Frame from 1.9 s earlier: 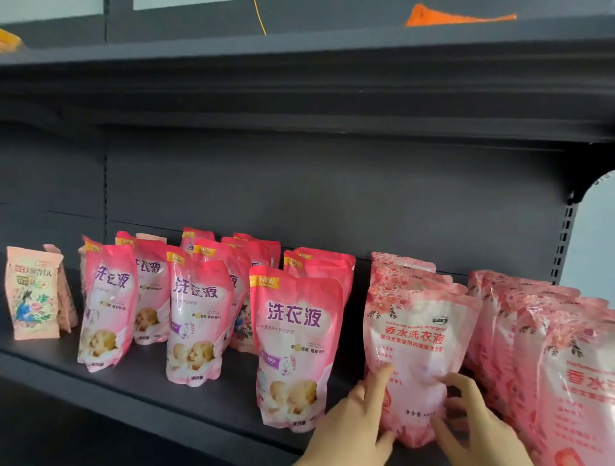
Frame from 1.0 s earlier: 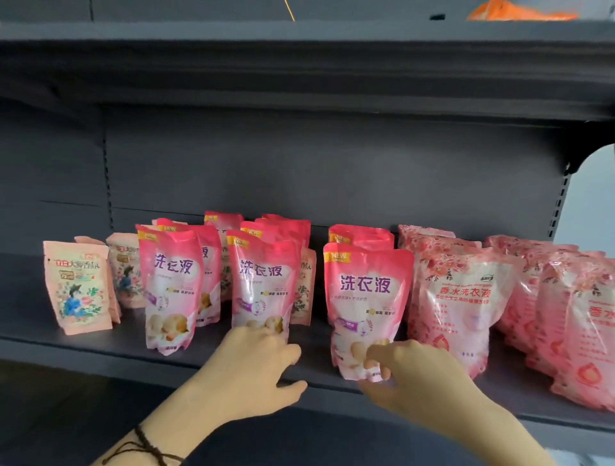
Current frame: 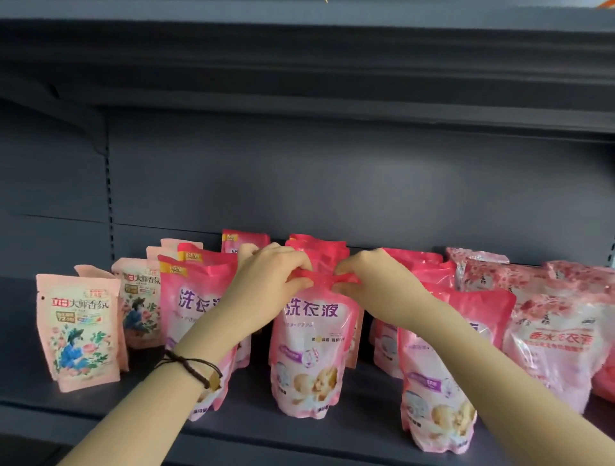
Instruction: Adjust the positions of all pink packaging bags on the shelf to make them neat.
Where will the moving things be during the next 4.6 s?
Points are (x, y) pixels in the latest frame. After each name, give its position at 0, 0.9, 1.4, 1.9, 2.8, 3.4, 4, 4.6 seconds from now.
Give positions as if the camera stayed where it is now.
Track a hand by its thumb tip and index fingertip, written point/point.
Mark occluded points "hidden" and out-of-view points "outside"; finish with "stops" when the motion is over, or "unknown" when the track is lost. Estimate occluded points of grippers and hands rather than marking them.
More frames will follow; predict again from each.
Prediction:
pink baby detergent pouch: (312, 344) (457, 375) (465, 382) (446, 363) (438, 362) (421, 339) stops
pink baby detergent pouch: (445, 370) (445, 370) (445, 370) (445, 370) (432, 286) (418, 270) (421, 266) hidden
left hand: (317, 276)/(313, 272) (472, 272)/(457, 270) (531, 447)/(440, 364) (458, 423)/(420, 354) (449, 442)/(420, 355) (416, 396)/(402, 327) (414, 387)/(396, 364) (303, 305)/(284, 282)
right hand: (334, 283)/(342, 292) (503, 281)/(487, 301) (497, 289)/(502, 313) (483, 286)/(483, 305) (439, 428)/(455, 353) (417, 392)/(439, 332) (447, 363)/(440, 342) (349, 320)/(360, 293)

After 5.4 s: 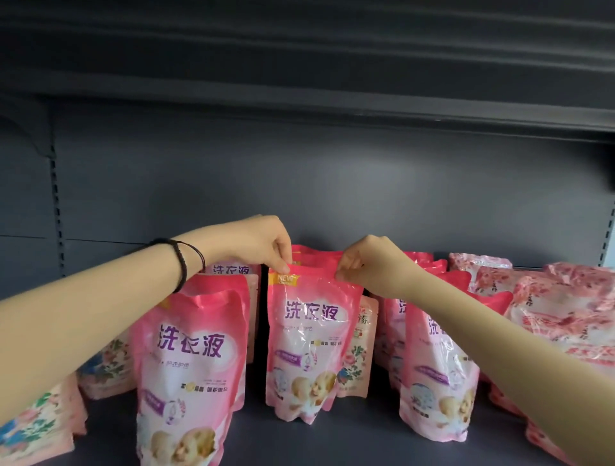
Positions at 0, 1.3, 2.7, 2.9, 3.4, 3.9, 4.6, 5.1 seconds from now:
pink baby detergent pouch: (309, 341) (484, 392) (469, 385) stops
small peach illustrated pouch: (357, 348) (357, 348) (357, 348) (357, 348) (357, 348) (341, 343) (305, 203) (66, 188)
left hand: (290, 273)/(291, 268) (451, 353)/(432, 306) outside/(352, 451) outside/(318, 451) (321, 262)/(321, 256) (318, 294)/(318, 284) (270, 158)/(271, 162) outside/(27, 103)
right hand: (339, 274)/(336, 276) (517, 352)/(539, 303) outside/(464, 457) outside/(410, 465) (351, 285)/(358, 290) (360, 305)/(366, 295) (328, 130)/(323, 138) (83, 59)/(67, 74)

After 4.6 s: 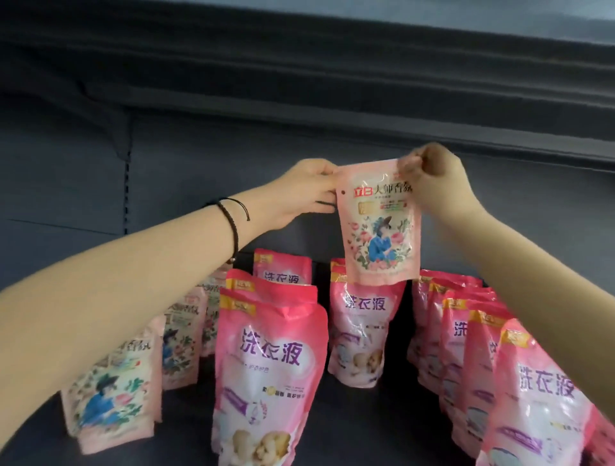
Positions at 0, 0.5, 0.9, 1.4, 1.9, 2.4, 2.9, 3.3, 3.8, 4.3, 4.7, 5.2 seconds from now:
small peach illustrated pouch: (380, 223) (194, 201) (38, 347) (65, 394) (100, 390) (121, 373) (114, 375) (112, 370) stops
pink baby detergent pouch: (267, 382) (267, 382) (267, 382) (267, 382) (267, 382) (267, 382) (267, 382) (267, 382) (267, 382) (266, 387) (289, 383) (393, 383)
left hand: (350, 180)/(351, 183) (149, 118)/(174, 127) (10, 246)/(44, 255) (24, 429)/(31, 390) outside/(47, 405) (87, 455)/(74, 375) (73, 445)/(77, 385) (31, 464)/(66, 417) (218, 405)/(175, 398) (233, 308)/(234, 294) (254, 319)/(272, 332) (358, 331)/(362, 357)
right hand: (407, 157)/(404, 164) (236, 95)/(228, 109) (115, 242)/(103, 264) (127, 327)/(115, 340) outside/(71, 416) (109, 450)/(130, 389) (103, 449)/(128, 406) (115, 459)/(149, 439) (307, 446)/(325, 417) (296, 334)/(310, 323) (329, 342)/(330, 383) (425, 347)/(410, 357)

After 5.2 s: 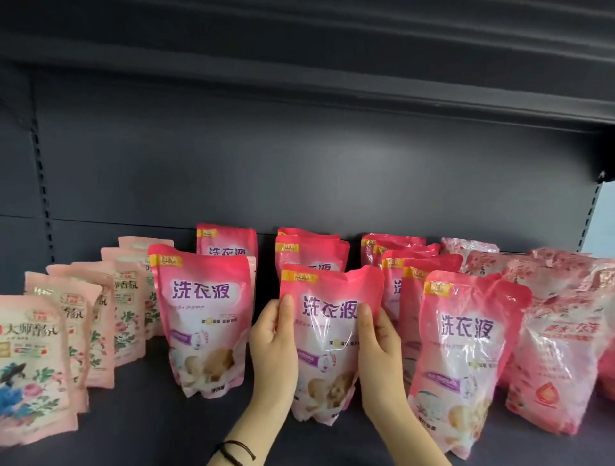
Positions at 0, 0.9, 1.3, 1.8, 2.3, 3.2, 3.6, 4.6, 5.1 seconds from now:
pink baby detergent pouch: (329, 343) (313, 311) (314, 311) (261, 312) stops
pink baby detergent pouch: (204, 320) (204, 320) (204, 320) (204, 320) (209, 321) (229, 329) (298, 334) (313, 332) (320, 325)
left hand: (289, 296)/(298, 321) (304, 356)/(289, 303) (299, 370)/(285, 357) (147, 368)/(131, 351) (170, 227)/(180, 212) (178, 262)/(186, 272) (250, 266)/(260, 280) (311, 392)/(281, 344) (268, 397)/(260, 372)
right hand: (357, 306)/(343, 317) (315, 359)/(313, 311) (318, 365)/(318, 346) (241, 359)/(262, 353) (213, 250)/(214, 248) (263, 279)/(248, 305) (336, 284)/(328, 312) (317, 395)/(330, 341) (324, 385)/(326, 373)

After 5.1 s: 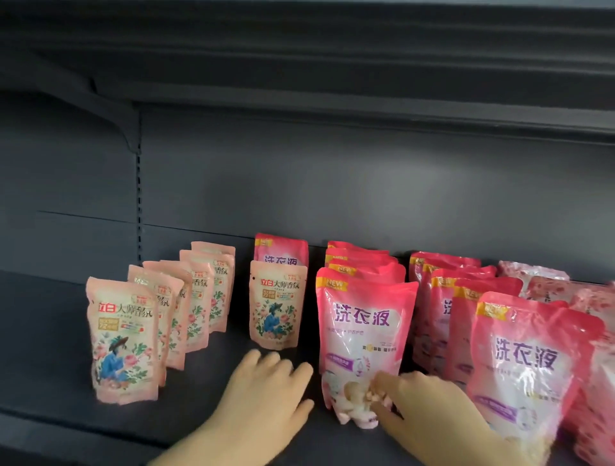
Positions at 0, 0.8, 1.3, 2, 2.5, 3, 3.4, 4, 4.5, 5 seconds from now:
pink baby detergent pouch: (281, 255) (281, 255) (281, 255) (276, 265) (280, 192) (254, 179) (243, 283) (360, 374) (367, 376) (367, 361)
left hand: (317, 396)/(309, 373) (209, 247)/(205, 236) (254, 226)/(253, 222) (266, 236)/(264, 237) (260, 140)/(260, 145) (221, 97)/(225, 105) (221, 177)/(226, 191) (332, 277)/(337, 288) (359, 445)/(323, 375) (354, 417)/(328, 355)
right hand: (370, 393)/(372, 383) (265, 264)/(278, 253) (290, 236)/(300, 233) (305, 237)/(309, 245) (311, 133)/(304, 142) (291, 92)/(287, 110) (309, 176)/(301, 201) (414, 281)/(415, 309) (350, 451)/(400, 381) (355, 423)/(390, 370)

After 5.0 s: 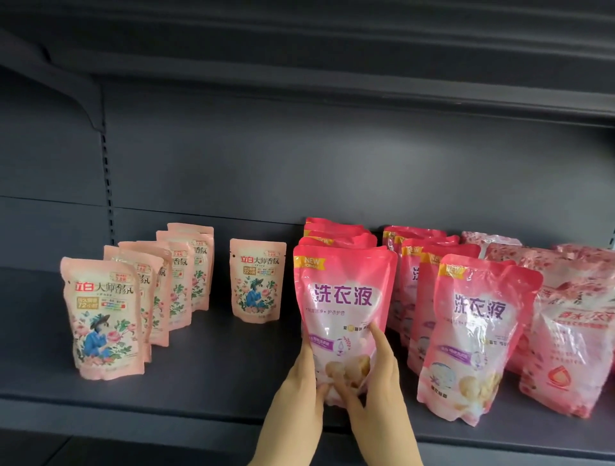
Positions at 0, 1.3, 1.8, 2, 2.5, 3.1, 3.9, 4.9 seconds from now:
small peach illustrated pouch: (104, 318) (104, 318) (108, 319) (107, 319) (166, 315) (233, 302) (249, 294) (157, 273)
left hand: (331, 372)/(307, 320) (23, 337)/(38, 315) (64, 263)/(77, 251) (60, 273)/(83, 277) (134, 273)/(150, 277) (220, 292)/(205, 261) (220, 325)/(223, 321) (39, 291)/(44, 278)
right hand: (333, 377)/(363, 328) (123, 326)/(152, 302) (122, 274)/(133, 272) (131, 280)/(130, 284) (209, 279)/(197, 285) (251, 311)/(268, 283) (266, 321)/(269, 329) (67, 309)/(101, 300)

